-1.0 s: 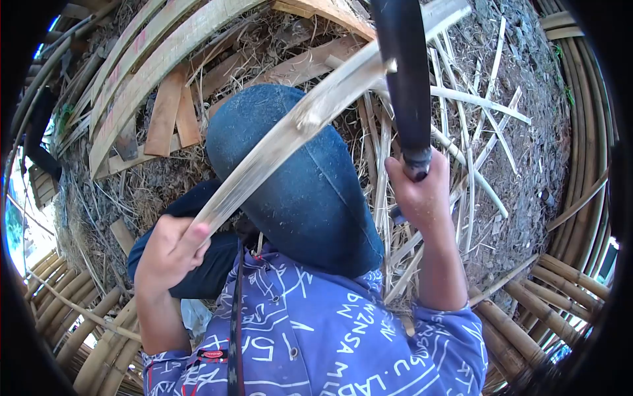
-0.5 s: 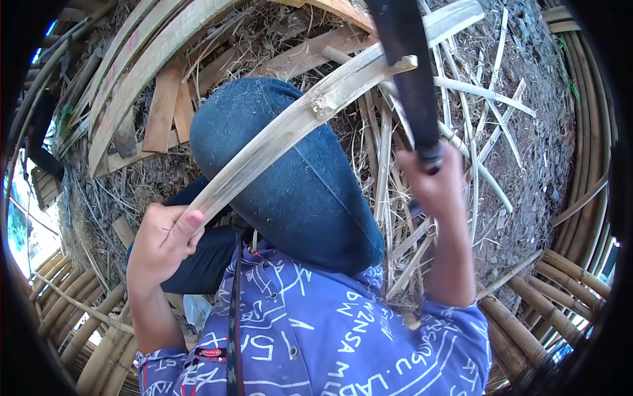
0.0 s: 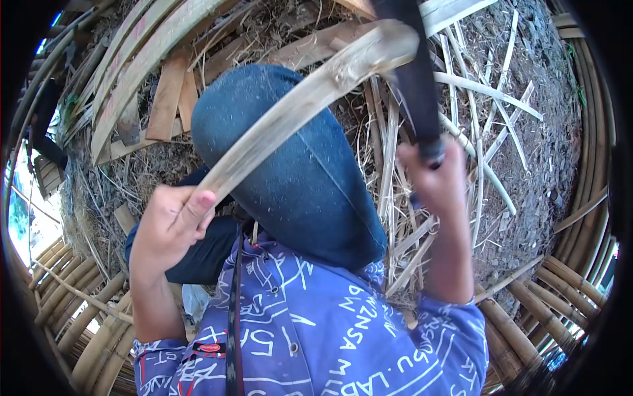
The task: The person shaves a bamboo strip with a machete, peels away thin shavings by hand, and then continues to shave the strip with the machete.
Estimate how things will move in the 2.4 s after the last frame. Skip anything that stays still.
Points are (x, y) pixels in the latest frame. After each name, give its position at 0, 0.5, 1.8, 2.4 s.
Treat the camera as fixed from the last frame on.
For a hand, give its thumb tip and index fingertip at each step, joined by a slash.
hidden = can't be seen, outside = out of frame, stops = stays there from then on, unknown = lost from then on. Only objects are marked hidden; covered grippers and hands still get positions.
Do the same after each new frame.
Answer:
dark-bladed machete: (417, 79) (411, 75) (395, 67) (410, 54)
long pale bamboo strip: (324, 86) (316, 90) (291, 98) (279, 76)
left hand: (213, 183)/(201, 228) (221, 197)/(213, 224) (231, 201)/(213, 216) (211, 201)/(198, 216)
right hand: (404, 145)/(410, 148) (397, 139)/(403, 147) (386, 139)/(392, 143) (387, 147)/(402, 157)

